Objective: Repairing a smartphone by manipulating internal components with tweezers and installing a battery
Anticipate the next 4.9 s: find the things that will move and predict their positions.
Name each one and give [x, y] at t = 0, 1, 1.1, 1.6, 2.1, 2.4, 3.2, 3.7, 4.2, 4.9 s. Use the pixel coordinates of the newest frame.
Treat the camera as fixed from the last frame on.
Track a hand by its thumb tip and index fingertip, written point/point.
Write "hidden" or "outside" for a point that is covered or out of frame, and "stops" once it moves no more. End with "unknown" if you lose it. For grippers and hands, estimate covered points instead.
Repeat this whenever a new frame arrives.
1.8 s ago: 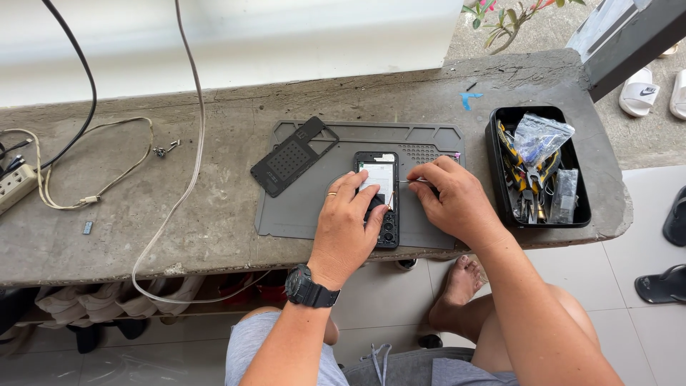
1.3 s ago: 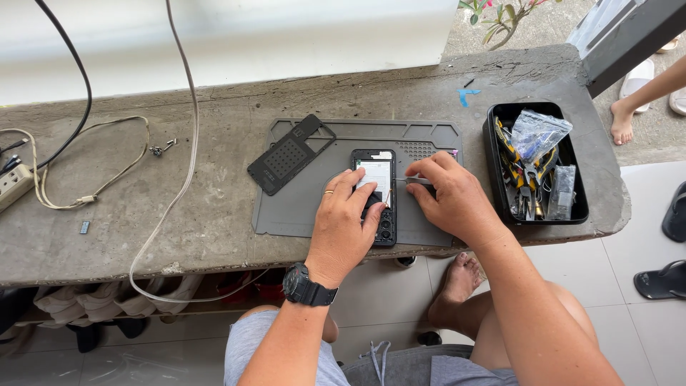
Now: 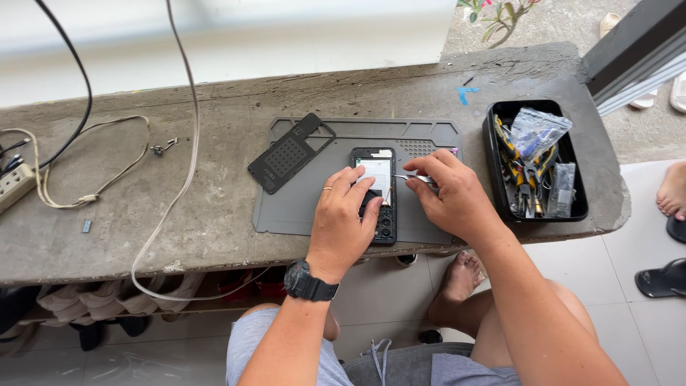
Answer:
metal tweezers: [416, 178] hidden hidden hidden hidden hidden [425, 169] [432, 171] [418, 180] [415, 179]
left hand: [379, 198]/[372, 180] [367, 196]/[374, 195] [364, 196]/[371, 195] [355, 199]/[364, 196] [371, 202]/[378, 201] [373, 204]/[382, 206] [344, 182]/[346, 191] [342, 106]/[346, 92] [373, 191]/[374, 161] [373, 183]/[366, 149]
right hand: [411, 179]/[407, 170] [390, 193]/[381, 196] [388, 193]/[380, 196] [385, 193]/[374, 196] [386, 199]/[386, 206] [391, 201]/[401, 213] [417, 173]/[416, 163] [428, 172]/[420, 160] [418, 185]/[409, 172] [414, 181]/[408, 171]

